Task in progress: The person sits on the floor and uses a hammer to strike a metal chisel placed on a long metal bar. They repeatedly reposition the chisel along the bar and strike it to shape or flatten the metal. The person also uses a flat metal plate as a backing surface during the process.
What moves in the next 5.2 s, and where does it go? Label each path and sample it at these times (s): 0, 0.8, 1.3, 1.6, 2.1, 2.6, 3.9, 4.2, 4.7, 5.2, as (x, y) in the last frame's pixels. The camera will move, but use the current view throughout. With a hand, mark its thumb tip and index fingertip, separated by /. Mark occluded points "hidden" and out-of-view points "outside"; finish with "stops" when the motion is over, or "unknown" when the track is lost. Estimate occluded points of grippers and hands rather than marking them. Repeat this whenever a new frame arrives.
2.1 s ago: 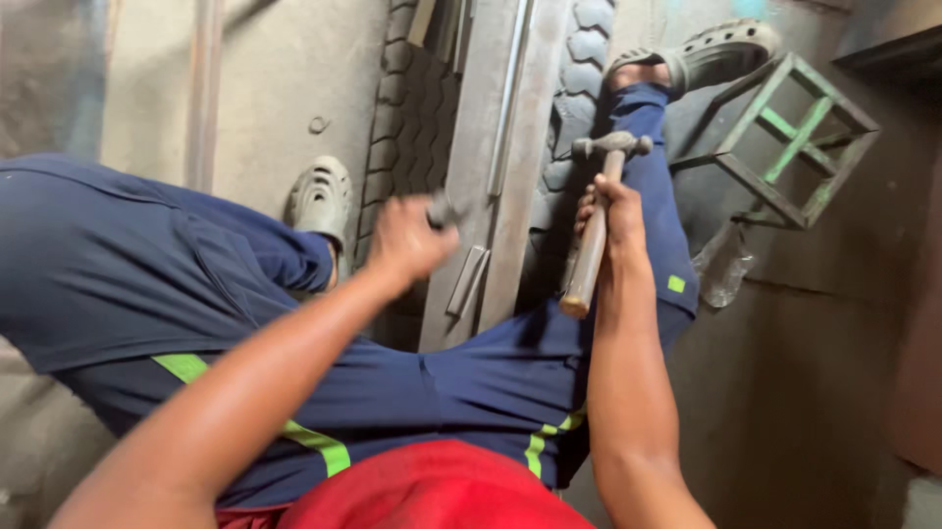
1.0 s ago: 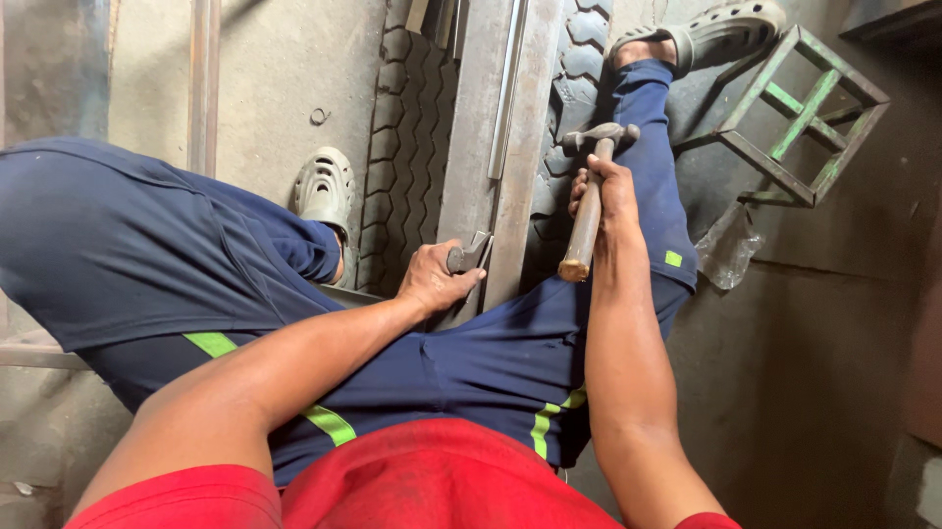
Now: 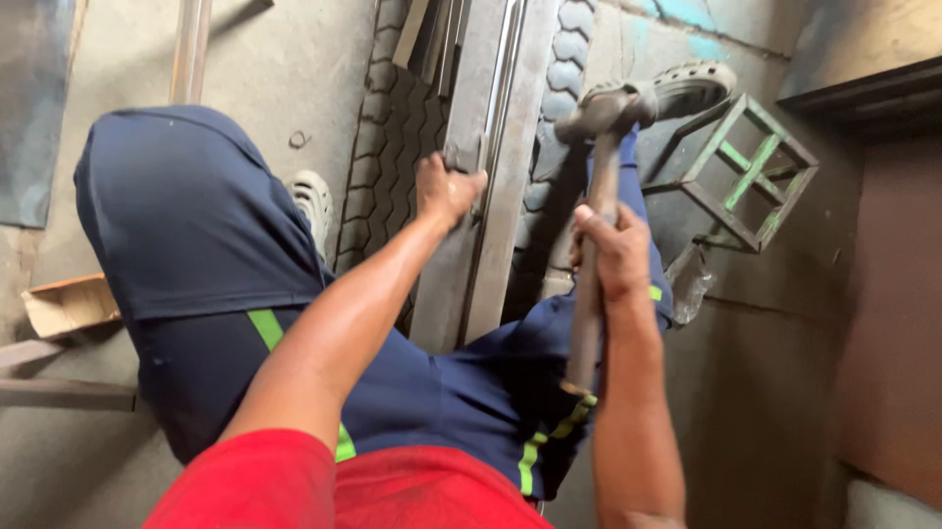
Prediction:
ball-peen hammer: (601, 198) (501, 188) (621, 183) (613, 39) outside (583, 119) (561, 237) (518, 248) (531, 208) (531, 208)
small flared steel chisel: (462, 159) (473, 182) (473, 145) (484, 102) (493, 56) (487, 27) (450, 15) (443, 30) outside outside
short metal channel piece: (484, 154) (485, 145) (486, 139) (494, 97) (507, 27) (507, 30) (484, 24) (478, 34) outside outside
long narrow metal strip: (497, 96) (497, 96) (497, 96) (497, 96) (497, 96) (497, 96) (459, 68) (493, 85) outside (359, 172)
left hand: (484, 168)/(445, 154) (490, 192)/(473, 194) (488, 158)/(472, 173) (497, 115)/(472, 125) (507, 72)/(488, 86) (503, 33)/(478, 40) (482, 42)/(466, 38) (477, 53)/(470, 50) outside outside
right hand: (580, 206)/(581, 208) (522, 229)/(540, 196) (596, 224)/(607, 209) (580, 116)/(606, 97) (643, 13)/outside (568, 133)/(582, 135) (545, 220)/(548, 232) (507, 229)/(528, 229) (441, 155)/(444, 144) (371, 212)/(381, 208)

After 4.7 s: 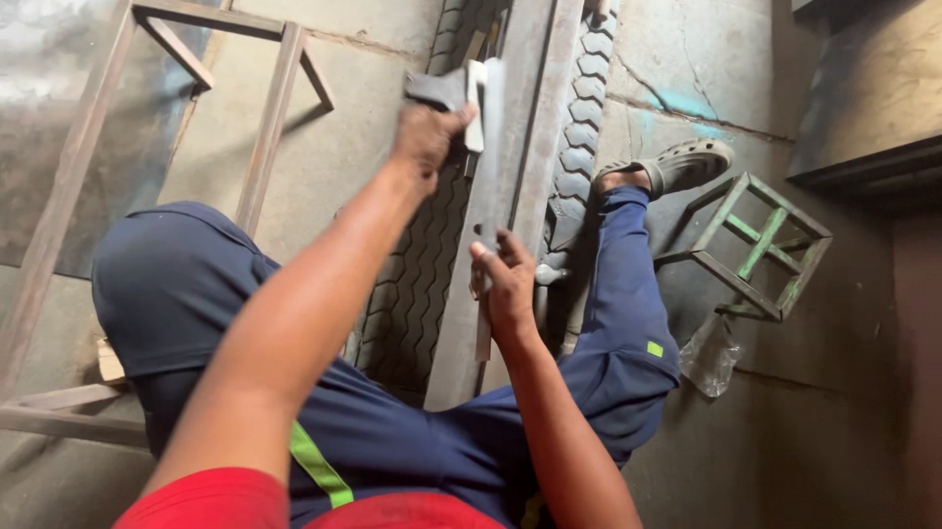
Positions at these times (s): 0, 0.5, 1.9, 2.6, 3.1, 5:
small flared steel chisel: (437, 90) (245, 28) (529, 258) (101, 358) hidden (356, 106)
short metal channel piece: (474, 106) (310, 40) (524, 306) (591, 287) (588, 299) (607, 302)
long narrow metal strip: (487, 206) (401, 268) hidden hidden hidden hidden
flat rectangular metal plate: hidden hidden hidden (287, 461) (320, 470) (475, 135)
left hand: (476, 104)/(474, 107) (296, 28)/(304, 33) (532, 287)/(507, 294) (81, 323)/(83, 351) (304, 461)/(264, 455) (354, 85)/(343, 60)
right hand: (476, 250)/(478, 237) (406, 290)/(415, 285) (535, 272)/(520, 292) (621, 273)/(594, 303) (621, 281)/(596, 308) (637, 297)/(600, 303)

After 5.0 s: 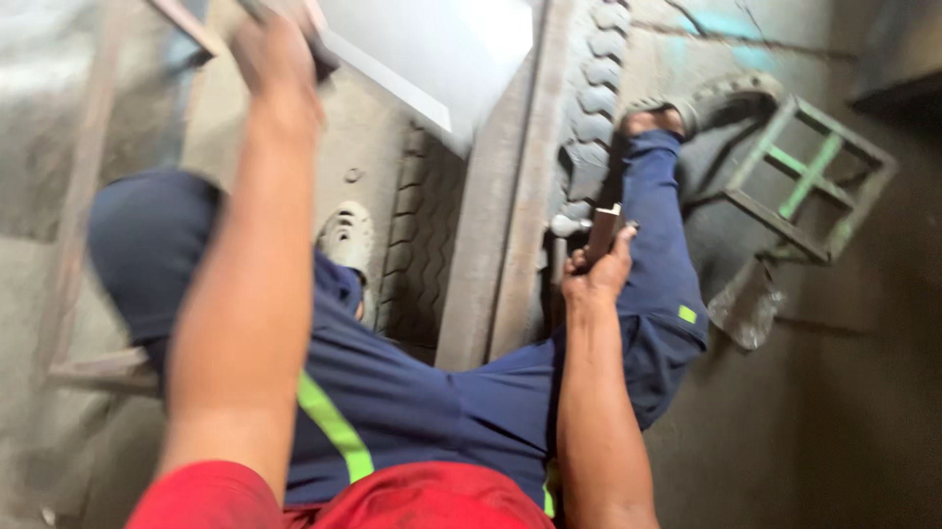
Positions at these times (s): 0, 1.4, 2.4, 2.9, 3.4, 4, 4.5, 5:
ball-peen hammer: (561, 247) (561, 247) (561, 247) (561, 247) (561, 247) (561, 247) (572, 242) (594, 221)
wide triangular steel chisel: (584, 165) (584, 165) (607, 141) (531, 223) (482, 204) (472, 191) (496, 143) (479, 158)
short metal channel piece: (603, 235) hidden (552, 213) (552, 213) (552, 213) (552, 213) hidden hidden
flat rectangular metal plate: (427, 59) (461, 172) (463, 168) (477, 175) stops
left hand: (292, 19)/outside (533, 180)/(498, 192) (532, 148)/(497, 185) (544, 174)/(550, 204) (470, 149)/(484, 174) (459, 169)/(464, 167) (444, 118)/(482, 133) (459, 140)/(464, 140)
right hand: (639, 227)/(600, 237) (543, 198)/(552, 215) (629, 134)/(612, 118) (540, 199)/(527, 187) (514, 218)/(516, 198) (584, 247)/(594, 245) (546, 284)/(576, 286) (589, 235)/(587, 243)

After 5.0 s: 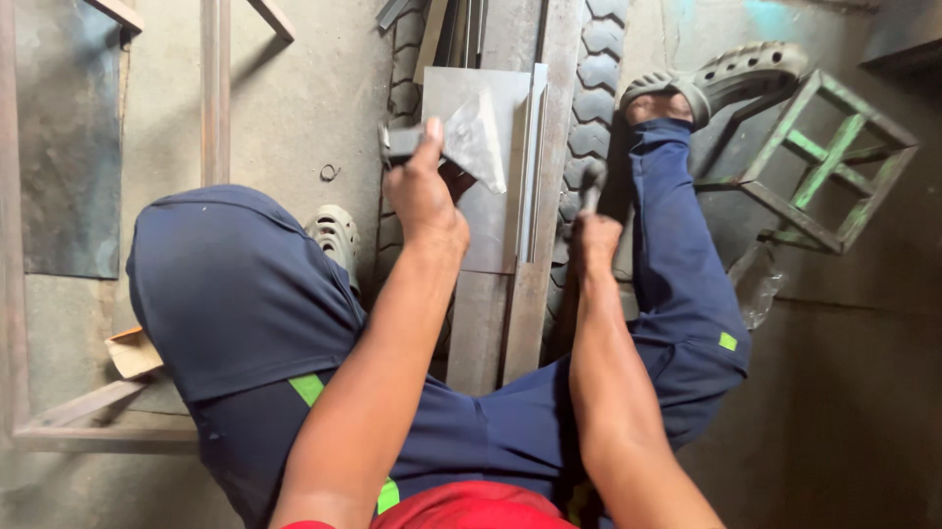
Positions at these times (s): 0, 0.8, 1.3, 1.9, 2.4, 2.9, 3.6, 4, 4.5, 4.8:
ball-peen hammer: (589, 213) (555, 373) (297, 256) hidden (5, 248) (48, 339) (107, 416) (268, 395) (358, 237) (299, 223)
wide triangular steel chisel: (456, 144) (484, 192) (494, 166) (496, 143) (495, 112) (489, 128) (504, 207) (483, 233) (500, 184) (501, 155)
left hand: (432, 124)/(439, 121) (506, 200)/(489, 203) (516, 184)/(500, 194) (514, 149)/(505, 163) (514, 124)/(504, 140) (508, 134)/(491, 154) (517, 207)/(488, 215) (505, 242)/(489, 246) (510, 180)/(495, 198) (511, 149)/(500, 166)
right hand: (580, 210)/(578, 219) (584, 288)/(609, 270) (565, 228)/(579, 197) (507, 194)/(528, 180) (514, 142)/(543, 136) (502, 177)/(536, 147) (522, 199)/(561, 191) (493, 272)/(534, 259) (527, 209)/(569, 203) (495, 182)/(528, 160)

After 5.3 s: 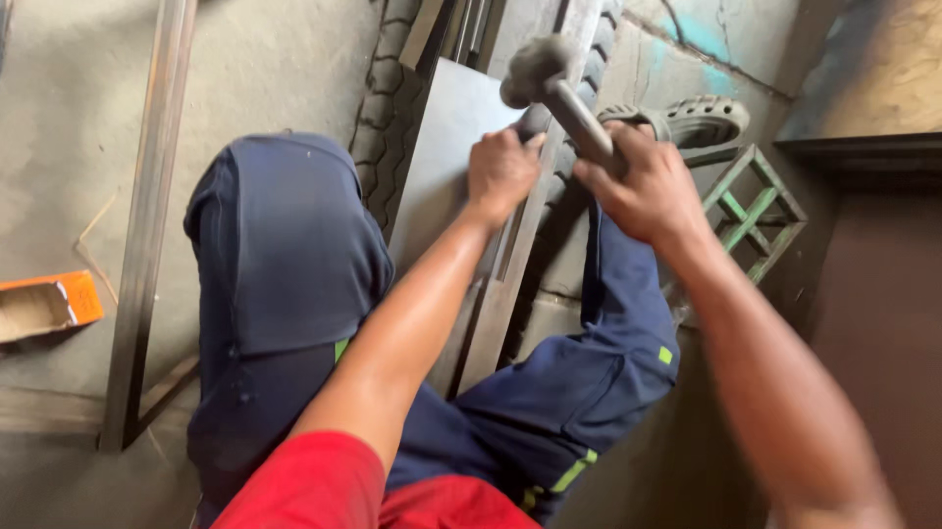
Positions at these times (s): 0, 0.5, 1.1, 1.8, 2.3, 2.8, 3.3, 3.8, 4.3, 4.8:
ball-peen hammer: (577, 125) (567, 302) (531, 278) (531, 304) stops
small flared steel chisel: hidden hidden hidden hidden hidden hidden hidden (621, 228) (499, 196) (510, 202)
wide triangular steel chisel: (530, 125) (498, 179) (457, 340) (470, 358) stops
short metal channel piece: hidden (542, 224) (542, 224) (607, 180) (492, 232) (508, 253) (512, 249) (520, 227) (532, 209) (528, 194)
left hand: (538, 148)/(514, 161) (513, 143)/(506, 140) (449, 373)/(460, 354) (575, 253)/(544, 210) (505, 219)/(489, 217) (520, 230)/(495, 226) (538, 235)/(503, 237) (561, 212)/(528, 184) (505, 207)/(488, 195) (519, 229)/(504, 192)
right hand: (581, 182)/(601, 171) (555, 281)/(562, 286) (531, 240)/(535, 228) (600, 205)/(590, 218) (547, 183)/(555, 154) (536, 179)/(543, 172) (556, 220)/(581, 215) (635, 222)/(663, 229) (606, 223)/(609, 215) (532, 263)/(529, 270)

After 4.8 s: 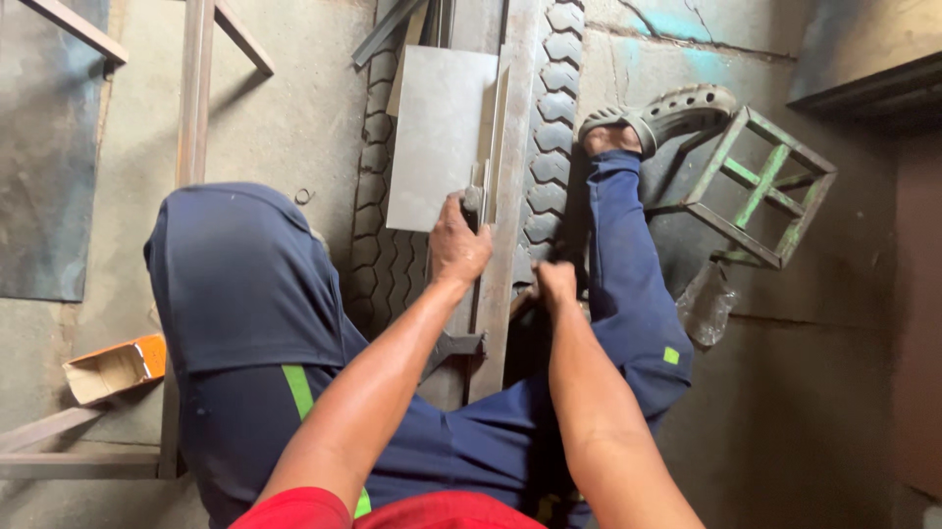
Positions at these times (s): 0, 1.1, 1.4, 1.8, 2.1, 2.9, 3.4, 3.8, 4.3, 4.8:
ball-peen hammer: (533, 297) (618, 145) (481, 148) (556, 143) (545, 42) (515, 12) (572, 262) (541, 290) (533, 279) (533, 279)
small flared steel chisel: (471, 203) (467, 185) (474, 178) (466, 166) (471, 142) (475, 97) (480, 86) (473, 147) (484, 272) (472, 283)
short metal channel piece: (481, 191) (481, 182) (483, 177) (478, 162) (482, 139) (487, 95) (476, 136) (473, 197) (536, 238) (566, 138)
left hand: (486, 226)/(463, 195) (489, 195)/(475, 196) (490, 190)/(476, 192) (481, 173)/(470, 181) (485, 155)/(474, 162) (487, 110)/(476, 122) (467, 72)/(479, 84) (463, 133)/(460, 150) (479, 261)/(466, 270) (470, 292)/(453, 281)
right hand: (534, 262)/(535, 269) (611, 177)/(607, 154) (506, 203)/(522, 186) (552, 183)/(568, 185) (550, 126)/(553, 93) (505, 20)/(514, 52) (551, 235)/(552, 252) (518, 264)/(541, 265) (541, 237)/(550, 236) (552, 141)/(560, 142)

